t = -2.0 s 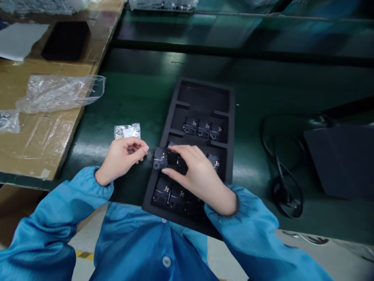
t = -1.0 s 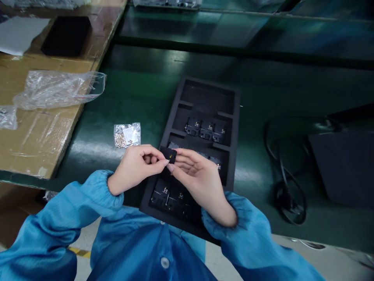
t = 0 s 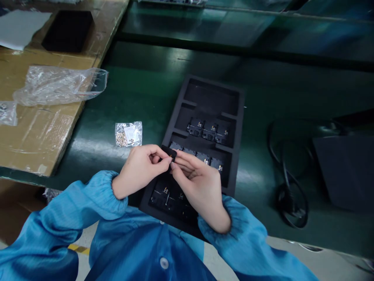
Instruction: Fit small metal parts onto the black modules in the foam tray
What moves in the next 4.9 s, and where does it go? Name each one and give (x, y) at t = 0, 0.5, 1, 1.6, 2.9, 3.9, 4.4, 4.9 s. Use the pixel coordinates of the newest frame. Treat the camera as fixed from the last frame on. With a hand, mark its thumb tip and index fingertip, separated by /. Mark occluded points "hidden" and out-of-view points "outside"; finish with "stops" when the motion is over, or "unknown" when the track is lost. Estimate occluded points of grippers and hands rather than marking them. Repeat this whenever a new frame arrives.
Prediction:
small black module: (168, 153) (169, 153) (167, 159) (164, 170) (168, 171) stops
left hand: (168, 160)/(166, 163) (170, 159)/(163, 162) (174, 163)/(169, 161) (169, 170)/(169, 168) (169, 172)/(167, 173) (171, 176)/(168, 172) (170, 176)/(168, 172) (169, 172)/(168, 170)
right hand: (172, 164)/(171, 151) (173, 162)/(172, 151) (174, 167)/(172, 154) (173, 174)/(172, 165) (173, 173)/(174, 162) (173, 173)/(176, 164) (173, 172)/(178, 166) (174, 170)/(178, 160)

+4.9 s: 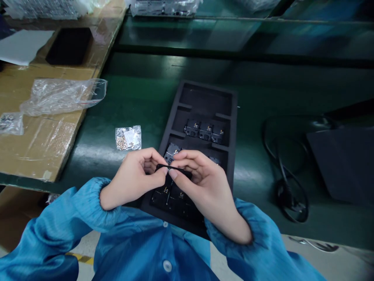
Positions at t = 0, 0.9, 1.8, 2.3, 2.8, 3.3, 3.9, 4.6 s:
small black module: (168, 169) (170, 168) (176, 182) (177, 197) (177, 187) (179, 186) (172, 181) (194, 176)
left hand: (167, 171)/(167, 169) (166, 167)/(171, 165) (174, 171)/(176, 168) (176, 178)/(175, 175) (178, 179)/(181, 177) (177, 177)/(180, 174) (169, 181)/(173, 173) (185, 182)/(200, 161)
right hand: (171, 169)/(175, 159) (170, 167)/(171, 161) (178, 190)/(176, 176) (178, 201)/(174, 185) (180, 185)/(178, 186) (183, 185)/(178, 182) (172, 186)/(174, 187) (201, 175)/(196, 174)

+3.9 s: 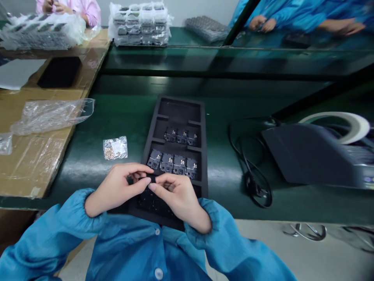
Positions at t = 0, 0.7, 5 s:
small black module: (150, 180) (170, 174) (144, 138)
left hand: (148, 179)/(152, 173) (164, 181)/(173, 161) (144, 145)/(145, 135)
right hand: (149, 183)/(153, 185) (174, 172)/(172, 172) unknown

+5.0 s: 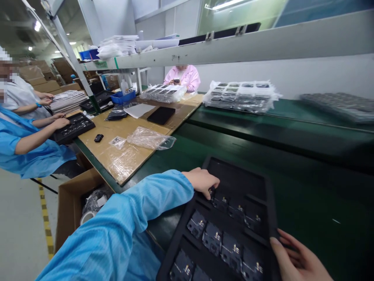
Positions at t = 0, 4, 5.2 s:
small black module: (213, 193) (210, 225) (209, 230)
left hand: (210, 199)/(215, 190) (210, 217)/(212, 214) (211, 247)/(215, 214)

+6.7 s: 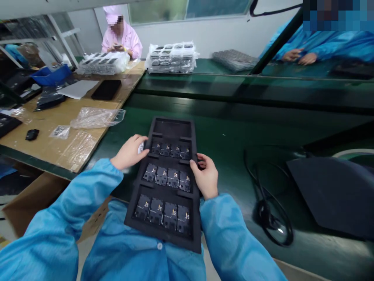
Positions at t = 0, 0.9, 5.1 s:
black foam tray: (168, 173) (144, 162) (144, 162)
stacked black module pieces: (32, 134) (32, 134) (61, 136)
left hand: (146, 150)/(147, 140) (39, 159)/(38, 157) (60, 138)/(68, 137)

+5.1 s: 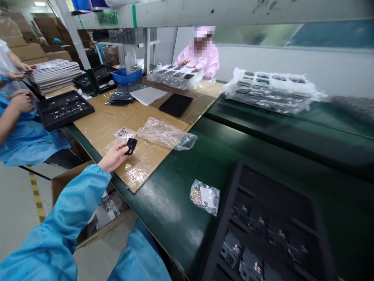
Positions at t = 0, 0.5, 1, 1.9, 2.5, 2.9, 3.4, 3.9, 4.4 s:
stacked black module pieces: (131, 146) (108, 131) (156, 165) (194, 205) (202, 216) (202, 212) (194, 203) (195, 204) (185, 204)
left hand: (129, 148)/(131, 145) (111, 135)/(107, 128) (155, 174)/(154, 153) (192, 224)/(189, 187) (188, 224)/(190, 197) (182, 216)/(182, 190) (192, 221)/(186, 186) (194, 220)/(188, 187) (187, 221)/(187, 187)

